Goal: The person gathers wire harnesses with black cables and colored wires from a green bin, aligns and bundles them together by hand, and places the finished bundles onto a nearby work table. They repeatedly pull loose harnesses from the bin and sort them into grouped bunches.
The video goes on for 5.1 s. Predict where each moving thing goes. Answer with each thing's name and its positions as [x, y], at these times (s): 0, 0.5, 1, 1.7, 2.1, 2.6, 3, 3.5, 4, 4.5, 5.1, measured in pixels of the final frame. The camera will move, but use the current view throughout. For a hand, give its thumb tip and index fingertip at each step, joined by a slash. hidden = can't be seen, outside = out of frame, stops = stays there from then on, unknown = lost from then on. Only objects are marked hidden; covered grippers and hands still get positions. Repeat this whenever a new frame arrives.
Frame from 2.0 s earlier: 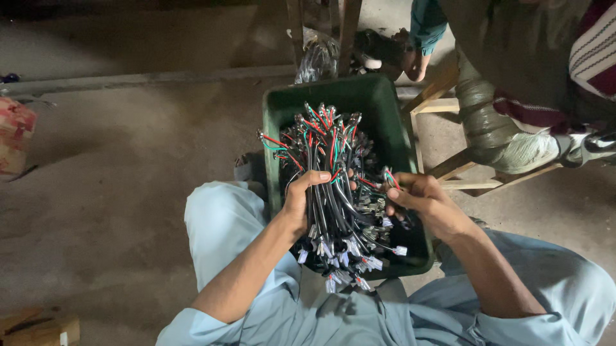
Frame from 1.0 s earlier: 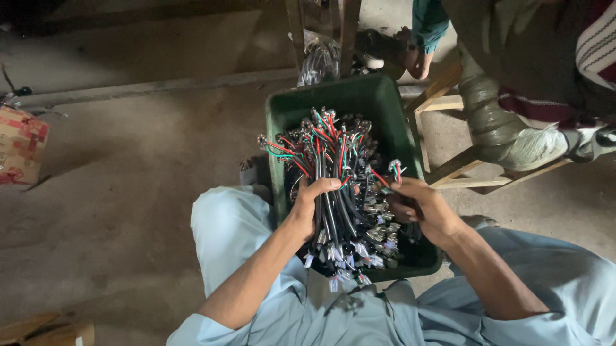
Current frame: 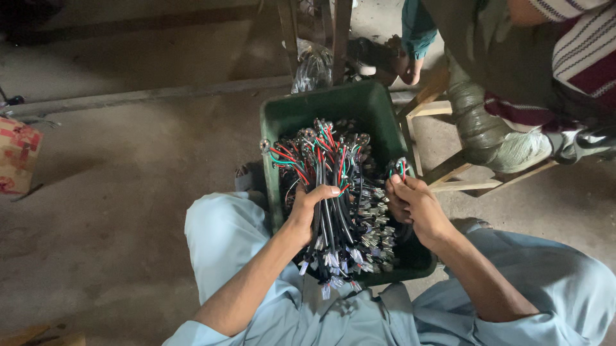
large bundle of black wire harnesses: [328, 206] [328, 207] [330, 206] [343, 213] [346, 212] [334, 202] [331, 200] [300, 188] [295, 191] [313, 194] [340, 201]
small bunch of black wire harnesses: [401, 200] [405, 197] [391, 204] [403, 205] [393, 205] [420, 184] [439, 186] [456, 181] [452, 187] [427, 189] [391, 191]
left hand: [335, 190]/[334, 182] [336, 192]/[338, 184] [335, 192]/[333, 179] [339, 191]/[363, 195] [344, 193]/[355, 194] [332, 182]/[352, 184] [325, 177]/[346, 181] [290, 163]/[311, 158] [283, 165]/[305, 161] [311, 175]/[327, 175] [344, 184]/[349, 181]
right hand: [394, 178]/[395, 193] [398, 178]/[389, 189] [387, 184]/[372, 174] [388, 178]/[390, 182] [370, 186]/[371, 188] [428, 156]/[416, 174] [449, 156]/[451, 183] [484, 136]/[473, 177] [467, 156]/[469, 179] [433, 170]/[431, 179] [368, 196]/[371, 193]

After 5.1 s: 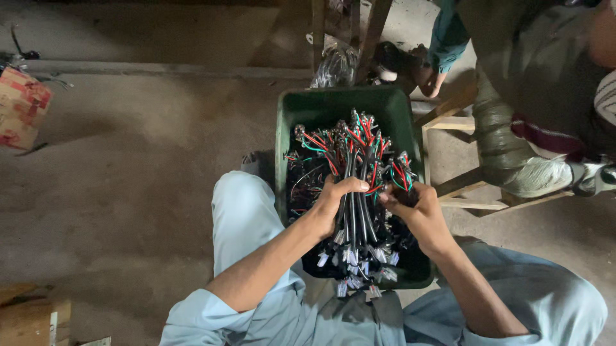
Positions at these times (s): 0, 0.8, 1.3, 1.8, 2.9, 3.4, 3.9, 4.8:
large bundle of black wire harnesses: [355, 202] [362, 210] [361, 218] [359, 210] [358, 210] [355, 207] [360, 217] [353, 206]
small bunch of black wire harnesses: [406, 198] [433, 198] [434, 201] [421, 205] [426, 205] [402, 208] [418, 194] [412, 206]
left hand: [361, 185]/[365, 183] [369, 189]/[385, 198] [369, 194]/[385, 201] [358, 186]/[374, 199] [358, 187]/[378, 193] [357, 189]/[363, 193] [371, 201]/[374, 200] [369, 198]/[362, 182]
right hand: [383, 200]/[386, 198] [426, 179]/[425, 187] [419, 183]/[417, 184] [403, 196]/[405, 185] [413, 188]/[413, 197] [376, 209]/[388, 200] [410, 187]/[413, 184] [389, 196]/[391, 193]

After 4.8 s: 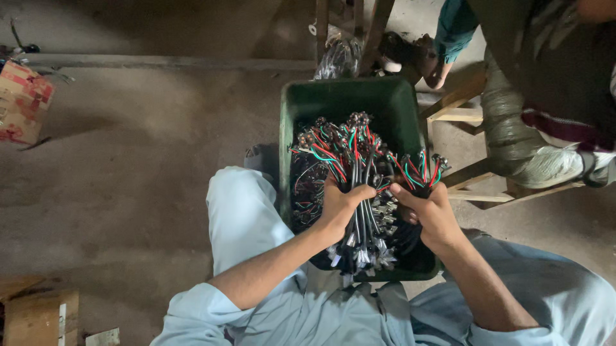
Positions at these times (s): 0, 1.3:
small bunch of black wire harnesses: [417, 198] [510, 204]
left hand: [372, 191]/[365, 174] [360, 171]/[374, 175]
right hand: [393, 188]/[395, 185] [509, 193]/[532, 192]

